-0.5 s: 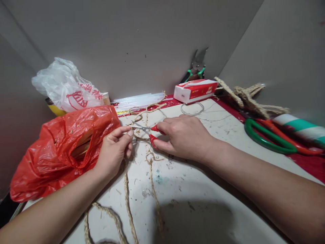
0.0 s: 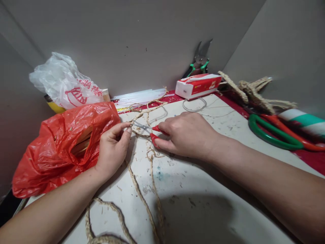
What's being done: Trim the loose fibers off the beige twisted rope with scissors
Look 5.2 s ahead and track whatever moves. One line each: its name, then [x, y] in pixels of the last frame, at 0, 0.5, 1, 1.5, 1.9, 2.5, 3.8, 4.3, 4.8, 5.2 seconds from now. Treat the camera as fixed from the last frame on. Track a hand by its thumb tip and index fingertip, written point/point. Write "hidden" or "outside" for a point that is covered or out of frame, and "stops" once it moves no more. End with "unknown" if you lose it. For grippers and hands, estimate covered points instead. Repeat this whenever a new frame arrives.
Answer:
small red-handled scissors: [150, 131] [150, 130] [150, 133] [150, 129] [150, 130] [150, 130] [161, 110] [155, 113] [150, 132] [151, 131]
beige twisted rope: [128, 166] [128, 167] [128, 166] [128, 164] [128, 162] [128, 162] [149, 142] [144, 153] [127, 150] [128, 149]
left hand: [132, 131]/[133, 127] [132, 129]/[132, 127] [132, 134]/[134, 129] [133, 128]/[131, 128] [134, 128]/[134, 130] [135, 128]/[133, 130] [151, 147]/[151, 146] [150, 142]/[149, 142] [137, 131]/[134, 127] [138, 130]/[133, 128]
right hand: [155, 138]/[164, 135] [155, 137]/[163, 135] [154, 139]/[165, 139] [155, 135]/[162, 133] [155, 136]/[163, 135] [155, 134]/[164, 135] [153, 119]/[163, 128] [156, 124]/[162, 131] [156, 139]/[162, 134] [157, 136]/[166, 136]

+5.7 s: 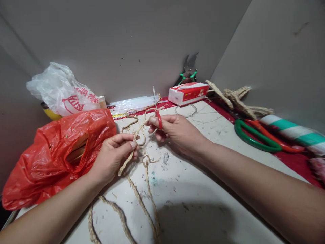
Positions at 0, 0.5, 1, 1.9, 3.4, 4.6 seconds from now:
small red-handled scissors: [157, 114] [158, 113] [159, 113] [142, 138] [148, 124] [158, 116]
beige twisted rope: [130, 156] [146, 155] [147, 161] [120, 165] [122, 165] [149, 147]
left hand: [138, 144]/[135, 140] [145, 151]/[146, 147] [147, 152]/[156, 153] [130, 136]/[126, 136] [133, 139]/[128, 138] [147, 152]/[143, 139]
right hand: [148, 120]/[153, 130] [149, 122]/[158, 130] [149, 120]/[159, 132] [147, 144]/[151, 138] [149, 131]/[158, 139] [149, 122]/[158, 131]

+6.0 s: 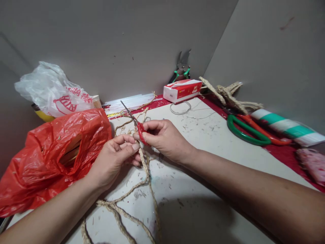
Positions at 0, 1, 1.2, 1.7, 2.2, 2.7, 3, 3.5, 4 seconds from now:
small red-handled scissors: [138, 125] [137, 130] [137, 133] [140, 133] [140, 136] [139, 136] [140, 134] [140, 136] [149, 115]
beige twisted rope: [143, 157] [124, 154] [126, 155] [129, 154] stops
left hand: [139, 146]/[137, 145] [123, 134]/[124, 128] [124, 135]/[123, 129] [126, 136]/[125, 130] [126, 136]/[126, 129] [125, 136]/[127, 129] [124, 135]/[124, 131] [125, 136]/[126, 130] [131, 143]/[134, 132]
right hand: [138, 138]/[141, 141] [143, 138]/[149, 141] [144, 141]/[151, 141] [143, 139]/[149, 138] [145, 141]/[151, 137] [144, 142]/[150, 137] [144, 140]/[150, 139] [144, 142]/[150, 140] [142, 121]/[149, 132]

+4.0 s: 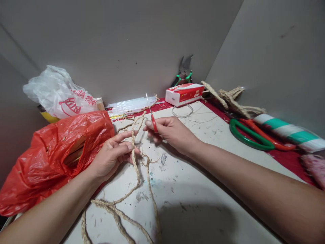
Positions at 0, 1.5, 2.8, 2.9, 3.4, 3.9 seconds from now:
small red-handled scissors: [152, 118] [152, 118] [141, 135] [142, 134] [140, 137] [140, 139]
left hand: [134, 146]/[137, 134] [139, 148]/[136, 146] [127, 139]/[123, 133] [128, 138]/[123, 133] [128, 139]/[123, 134] [130, 140]/[125, 136]
right hand: [145, 123]/[151, 135] [144, 126]/[149, 133] [148, 141]/[153, 135] [148, 140]/[153, 136] [145, 143]/[151, 138] [146, 145]/[152, 140]

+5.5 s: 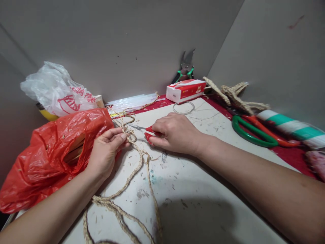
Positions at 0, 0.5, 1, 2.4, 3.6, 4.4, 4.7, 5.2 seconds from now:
small red-handled scissors: [145, 131] [149, 119] [150, 118] [141, 135] [146, 119] [143, 132] stops
beige twisted rope: [141, 157] [141, 157] [146, 157] [133, 154] [142, 157] [131, 156] stops
left hand: [128, 135]/[124, 132] [141, 150]/[142, 142] [144, 154]/[148, 151] [129, 136]/[129, 130] [143, 149]/[146, 149] [129, 136]/[127, 131] [128, 135]/[126, 133] [127, 134]/[126, 131]
right hand: [149, 137]/[155, 137] [143, 129]/[155, 136] [142, 129]/[148, 134] [147, 141]/[150, 136] [140, 131]/[145, 136] [147, 139]/[151, 131] [148, 137]/[154, 136] [146, 139]/[152, 134]

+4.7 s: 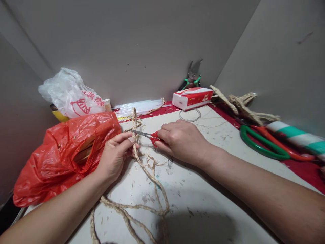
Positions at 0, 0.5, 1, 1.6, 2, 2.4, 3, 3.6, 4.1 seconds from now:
small red-handled scissors: [151, 136] [149, 138] [150, 136] [152, 135] [152, 135] [165, 117] [160, 123] [156, 133] [151, 139]
beige twisted rope: [138, 159] [138, 159] [139, 159] [136, 158] [138, 159] [142, 162] [153, 163] [139, 162] [136, 162]
left hand: [137, 139]/[135, 136] [136, 138]/[134, 135] [137, 140]/[134, 132] [135, 140]/[133, 131] [137, 141]/[135, 132] [146, 150]/[147, 141] [153, 153]/[156, 150] [143, 144]/[144, 141] [137, 140]/[136, 138]
right hand: [154, 142]/[160, 141] [153, 144]/[158, 139] [154, 142]/[158, 138] [155, 140]/[161, 141] [155, 140]/[162, 141] [156, 124]/[167, 135] [152, 132]/[152, 138] [156, 141]/[162, 144] [156, 144]/[158, 138]

